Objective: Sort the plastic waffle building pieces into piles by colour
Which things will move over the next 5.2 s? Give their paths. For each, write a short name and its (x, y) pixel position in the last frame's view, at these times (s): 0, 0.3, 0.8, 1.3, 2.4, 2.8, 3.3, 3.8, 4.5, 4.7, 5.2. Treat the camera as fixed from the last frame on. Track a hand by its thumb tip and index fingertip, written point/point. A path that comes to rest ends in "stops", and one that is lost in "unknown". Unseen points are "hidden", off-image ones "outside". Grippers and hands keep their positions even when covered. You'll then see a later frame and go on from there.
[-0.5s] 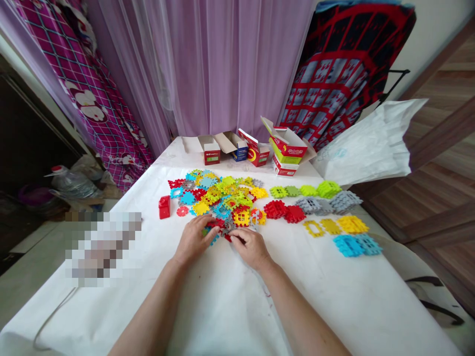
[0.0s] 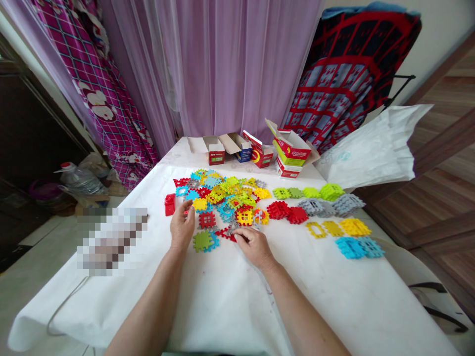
red waffle piece: hidden hidden hidden hidden (261, 218) (261, 218) (258, 219) (277, 230) (295, 214) (287, 210) (287, 213)
yellow lattice waffle piece: (245, 217) (245, 217) (244, 212) (241, 209) hidden hidden hidden (258, 213) stops
solid green waffle piece: (202, 240) (199, 239) (199, 217) hidden (205, 212) stops
solid yellow waffle piece: (200, 205) (200, 205) (195, 193) (199, 185) stops
grey waffle piece: (234, 229) (232, 230) (229, 212) hidden hidden hidden hidden hidden hidden hidden hidden
left hand: (191, 206)/(192, 201) (211, 241)/(199, 210) (215, 220)/(199, 197) (224, 226)/(209, 200) (188, 204)/(191, 198) stops
right hand: (237, 235)/(231, 235) (234, 244)/(232, 234) (241, 228)/(237, 224) (235, 218)/(239, 212) (209, 202)/(206, 193) (205, 199)/(207, 191) (257, 228)/(262, 222) (278, 241)/(283, 234) (285, 221)/(294, 216) (284, 211)/(291, 207) (285, 214)/(285, 212)

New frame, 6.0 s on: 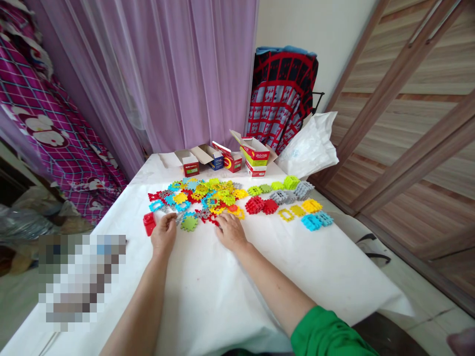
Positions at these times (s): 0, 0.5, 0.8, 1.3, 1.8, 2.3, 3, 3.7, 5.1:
yellow lattice waffle piece: (237, 213) (234, 215) (228, 220) (228, 220) (228, 220) (225, 218) (228, 225) (226, 223) (229, 221)
right hand: (216, 227)/(213, 220) (235, 222)/(232, 215) (231, 225)/(225, 220) (229, 225)/(227, 214) (228, 223)/(227, 220) (228, 224)/(226, 219) (234, 217)/(230, 219) (230, 229)/(228, 221) (231, 229)/(232, 223)

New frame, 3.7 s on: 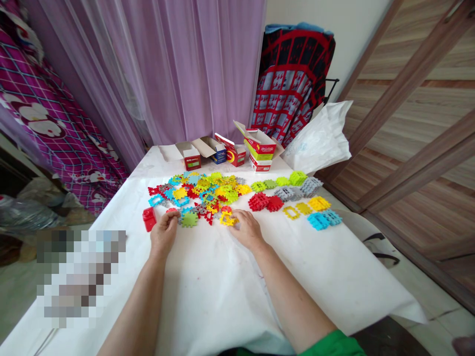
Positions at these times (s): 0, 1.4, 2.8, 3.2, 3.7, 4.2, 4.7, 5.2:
yellow lattice waffle piece: (228, 220) (231, 218) (325, 199) (321, 199) stops
yellow open-frame waffle piece: hidden hidden (231, 215) (231, 215) (231, 215) (231, 216) (240, 218) (244, 218)
right hand: (232, 226)/(230, 218) (233, 227)/(234, 220) (325, 204)/(334, 200) (321, 204)/(328, 199) (303, 203)/(301, 201) (238, 223)/(230, 213) (242, 218)/(242, 215) (245, 225)/(247, 215)

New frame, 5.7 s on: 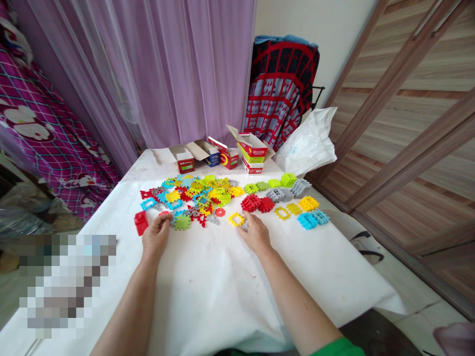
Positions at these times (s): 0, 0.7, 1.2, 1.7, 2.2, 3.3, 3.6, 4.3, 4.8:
yellow open-frame waffle piece: (237, 220) (244, 223) (313, 198) (310, 201) stops
solid yellow waffle piece: (172, 196) (172, 196) (172, 196) (172, 196) (172, 196) (172, 196) (172, 196) (171, 209) (171, 219)
chunky red plastic block: (141, 222) (141, 222) (141, 222) (141, 222) (141, 222) (141, 222) (141, 222) (141, 222) (128, 227)
right hand: (240, 228)/(241, 213) (250, 231)/(254, 217) (315, 204)/(324, 195) (314, 205)/(321, 196) (255, 211)/(249, 210) (221, 224)/(217, 225) (222, 222)/(217, 224) (222, 222)/(218, 224) (220, 210)/(214, 209)

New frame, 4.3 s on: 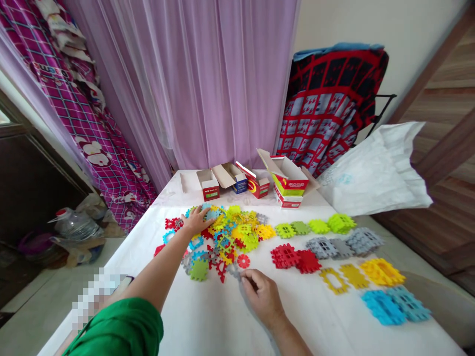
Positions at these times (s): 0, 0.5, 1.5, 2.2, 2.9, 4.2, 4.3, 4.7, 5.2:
blue open-frame waffle piece: hidden (223, 270) (223, 270) (223, 270) (229, 294) (240, 310) (240, 310) (238, 304) (240, 299)
solid yellow waffle piece: (191, 248) (189, 260) (198, 276) stops
chunky red plastic block: (159, 251) (148, 263) (146, 265) (149, 269) (159, 264) hidden hidden hidden (167, 275)
left hand: (213, 219)/(210, 209) (202, 232)/(200, 222) (185, 242)/(178, 233) (189, 266)/(181, 250) (191, 262)/(190, 252) (183, 267)/(186, 258) (183, 267)/(186, 258) (182, 267)/(187, 258) (207, 275)/(210, 264)
right hand: (246, 279)/(241, 280) (244, 261)/(238, 258) (220, 217)/(227, 210) (236, 226)/(241, 226) (236, 297)/(231, 287) (245, 295)/(240, 286) (245, 295)/(240, 286) (246, 293)/(247, 273) (245, 289)/(249, 267)

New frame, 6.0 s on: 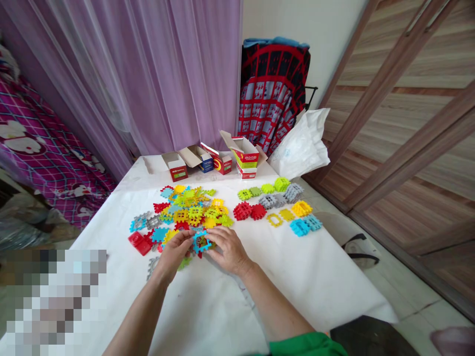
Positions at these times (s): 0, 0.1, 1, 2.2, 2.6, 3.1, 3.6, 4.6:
blue open-frame waffle piece: (202, 241) (203, 242) (305, 221) (307, 222) (305, 223) (306, 222) (307, 225) (303, 232)
left hand: (197, 237)/(196, 235) (198, 239)/(198, 237) (138, 244)/(136, 235) (134, 246)/(132, 237) (134, 247)/(133, 238) stops
right hand: (207, 250)/(203, 237) (209, 252)/(204, 240) (299, 223)/(314, 222) (302, 229)/(310, 221) (300, 229)/(308, 220) (301, 229)/(308, 221) (304, 230)/(309, 222) (211, 247)/(212, 233)

